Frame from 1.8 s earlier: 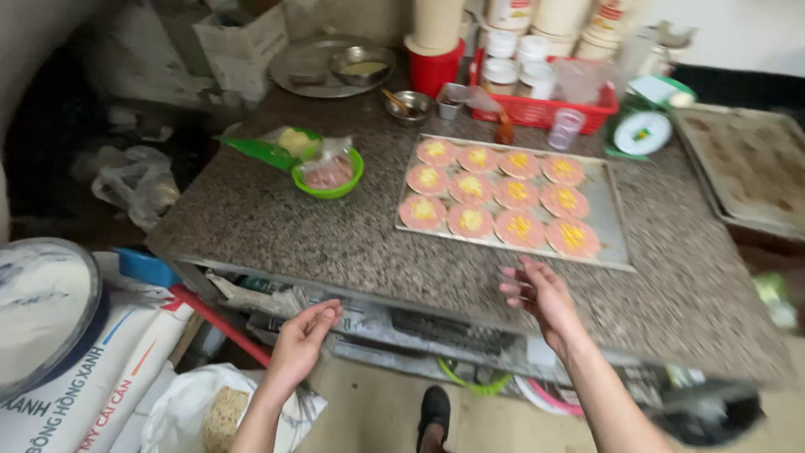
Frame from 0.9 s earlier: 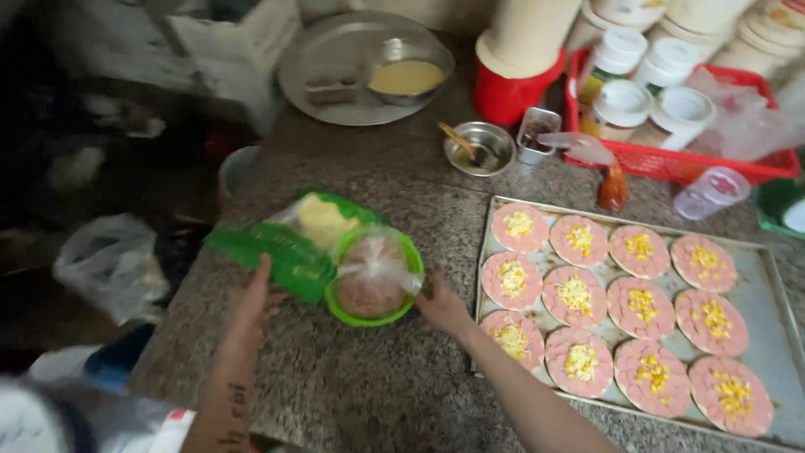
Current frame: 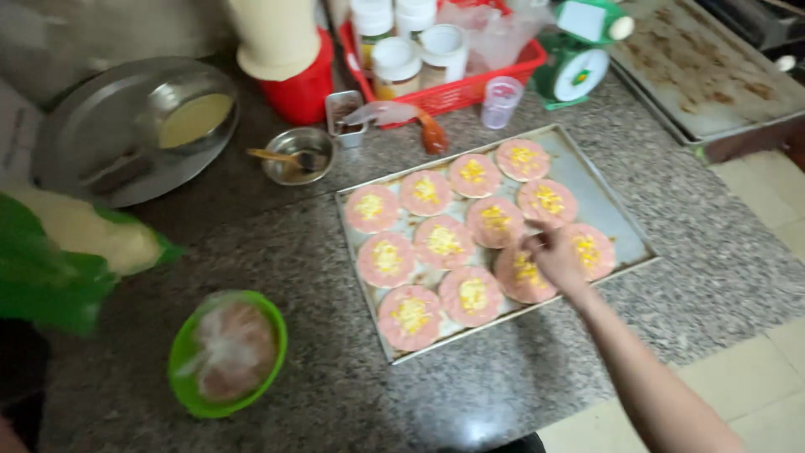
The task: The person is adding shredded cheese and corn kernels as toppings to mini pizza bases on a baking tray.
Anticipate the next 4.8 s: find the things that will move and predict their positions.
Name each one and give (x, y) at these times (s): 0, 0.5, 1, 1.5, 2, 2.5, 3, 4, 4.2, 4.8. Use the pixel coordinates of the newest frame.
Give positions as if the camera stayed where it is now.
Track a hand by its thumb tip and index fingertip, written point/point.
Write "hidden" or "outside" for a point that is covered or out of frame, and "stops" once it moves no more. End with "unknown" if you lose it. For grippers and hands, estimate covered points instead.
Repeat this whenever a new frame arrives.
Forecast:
green mozzarella cheese bag: hidden hidden hidden outside (740, 210) (748, 203) (741, 204) (695, 206) (678, 216) (703, 212)
baking tray of mini pizzas: (484, 239) (484, 239) (454, 243) (408, 258) stops
right hand: (526, 240)/(527, 223) (611, 224)/(614, 217) (572, 234)/(563, 211) (659, 219)/(656, 197) (796, 212)/(787, 199) (694, 236)/(684, 226) (725, 223)/(718, 228) (732, 192)/(723, 199) (703, 182)/(697, 191) (685, 175)/(676, 184)

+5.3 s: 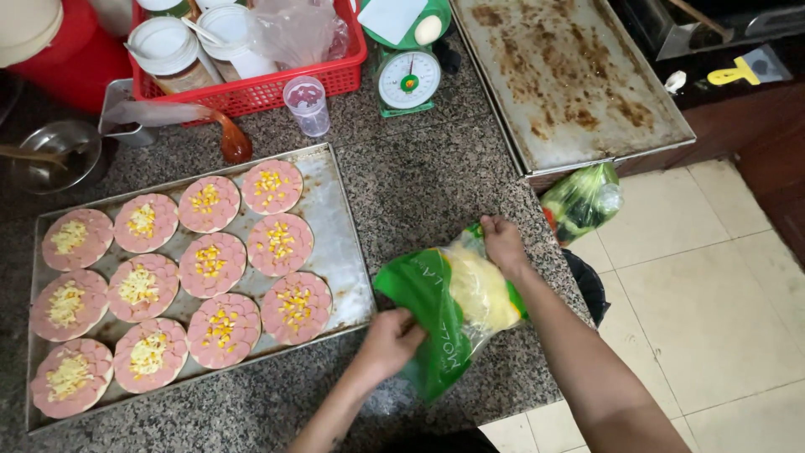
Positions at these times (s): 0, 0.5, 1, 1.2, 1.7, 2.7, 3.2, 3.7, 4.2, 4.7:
green mozzarella cheese bag: (450, 302) (456, 299) (459, 294) (454, 294) (459, 293) (501, 292) (501, 294) (498, 294) (480, 294) (461, 297)
clump of shredded cheese: hidden hidden hidden hidden hidden hidden hidden (433, 314) (385, 307) (256, 322)
left hand: (420, 329)/(427, 321) (416, 303)/(413, 267) (369, 330)/(374, 293) (354, 353)/(361, 317) (411, 311)/(419, 277) (435, 332)/(430, 299) (436, 306)/(439, 292) (415, 311)/(423, 301) (385, 309)/(387, 300) (250, 318)/(254, 303)
right hand: (484, 220)/(481, 226) (472, 247)/(472, 243) (491, 220)/(487, 230) (499, 222)/(494, 233) (533, 231)/(530, 241) (479, 320)/(460, 315) (455, 322)/(461, 292) (448, 321)/(445, 294) (406, 316)/(400, 292) (255, 300)/(257, 303)

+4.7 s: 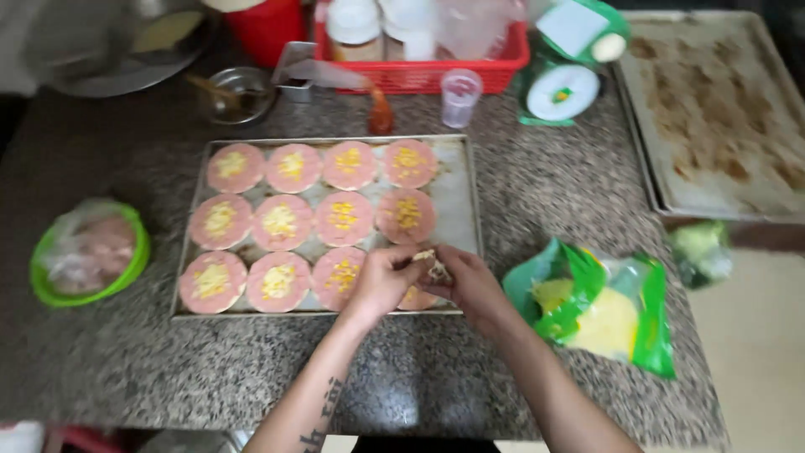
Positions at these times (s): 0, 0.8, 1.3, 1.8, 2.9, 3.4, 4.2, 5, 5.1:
clump of shredded cheese: (431, 266) (275, 188) (283, 159) (289, 159) (291, 157) (291, 150) (325, 146) (346, 147) (347, 147)
left hand: (430, 260)/(433, 247) (269, 183)/(275, 180) (267, 147)/(274, 145) (268, 148)/(277, 145) (259, 145)/(273, 140) (272, 149)/(270, 145) (268, 159)/(272, 150) (330, 133)/(336, 134) (334, 129)/(339, 130)
right hand: (441, 244)/(429, 250) (276, 178)/(287, 179) (275, 152)/(285, 156) (290, 152)/(294, 150) (295, 152)/(307, 153) (284, 140)/(296, 143) (319, 130)/(322, 134) (357, 147)/(354, 141) (357, 144)/(353, 136)

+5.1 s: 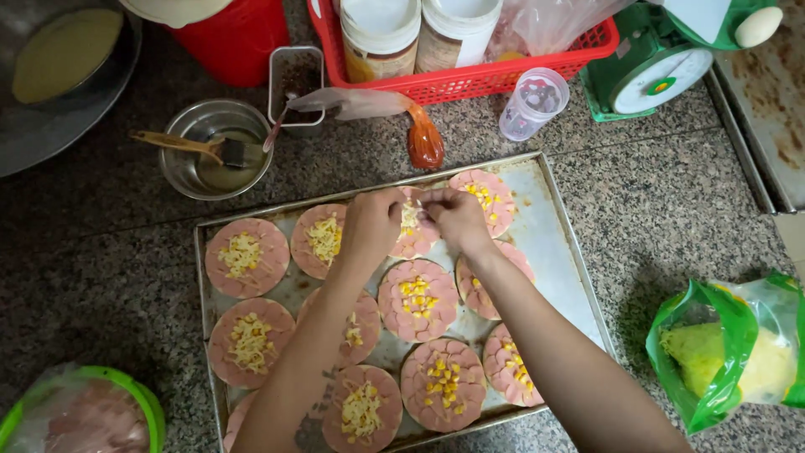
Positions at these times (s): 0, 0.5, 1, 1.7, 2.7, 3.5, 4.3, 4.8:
green mozzarella cheese bag: (729, 349) (729, 349) (729, 349) (729, 349) (734, 367) (731, 347) stops
pinch of shredded cheese: hidden hidden hidden hidden hidden (714, 391) (412, 219) (415, 218)
left hand: (400, 207)/(406, 205) (394, 217)/(403, 212) (411, 251)/(434, 199) (430, 298)/(438, 256) (730, 399)/(716, 389) (685, 381)/(684, 368) (408, 216)/(413, 207) (401, 213)/(412, 210)
right hand: (426, 211)/(415, 198) (429, 200)/(420, 196) (458, 187)/(423, 200) (614, 258)/(605, 249) outside/(784, 408) (744, 386)/(717, 375) (403, 220)/(409, 213) (421, 227)/(418, 215)

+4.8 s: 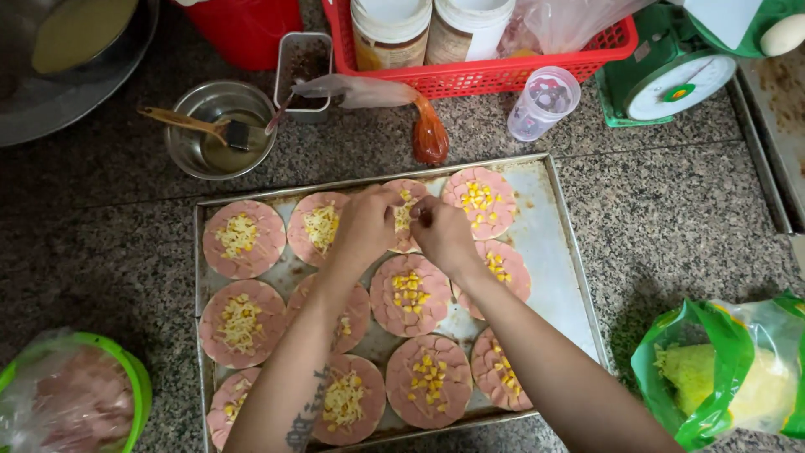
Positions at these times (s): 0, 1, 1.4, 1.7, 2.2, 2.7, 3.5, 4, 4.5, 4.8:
left hand: (391, 211)/(402, 208) (386, 210)/(404, 201) (388, 223)/(397, 213) (386, 215)/(396, 206) (377, 215)/(393, 197) (400, 246)/(404, 198) (384, 241)/(388, 218) (575, 362)/(583, 351) (653, 387)/(653, 387) (663, 393)/(663, 389)
right hand: (412, 226)/(411, 215) (415, 214)/(406, 203) (426, 206)/(418, 199) (435, 203)/(421, 195) (428, 194)/(417, 185) (450, 198)/(437, 196) (429, 212)/(420, 186) (692, 338)/(683, 319) (756, 449)/(746, 407) (753, 439)/(748, 405)

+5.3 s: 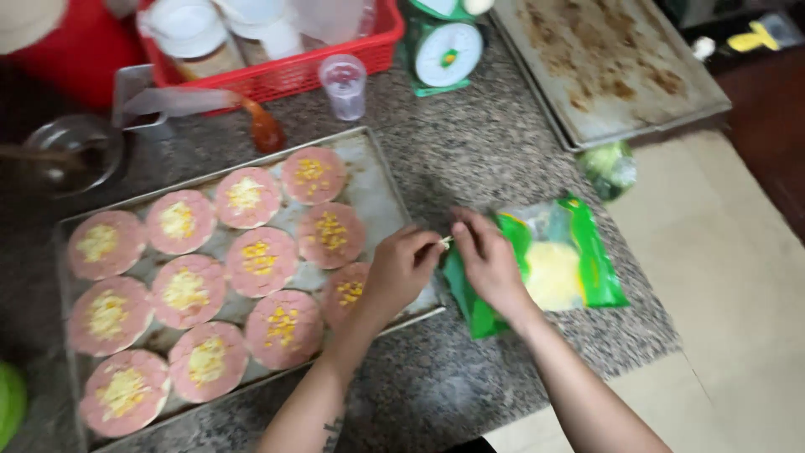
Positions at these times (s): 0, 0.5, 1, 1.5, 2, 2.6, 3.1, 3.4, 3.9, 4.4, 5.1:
left hand: (437, 250)/(439, 245) (238, 191)/(241, 202) (221, 190)/(227, 190) (221, 172)/(230, 164) (279, 198)/(287, 190) (499, 284)/(501, 282) (498, 276)/(494, 269) (487, 262)/(489, 259) (502, 294)/(489, 275) (471, 278)/(470, 280) (480, 277)/(483, 273)
right hand: (456, 228)/(443, 216) (263, 191)/(269, 191) (287, 161)/(284, 163) (311, 147)/(307, 146) (368, 177)/(378, 171) (549, 276)/(547, 255) (521, 280)/(515, 265) (527, 285)/(515, 268) (515, 279)/(517, 275) stops

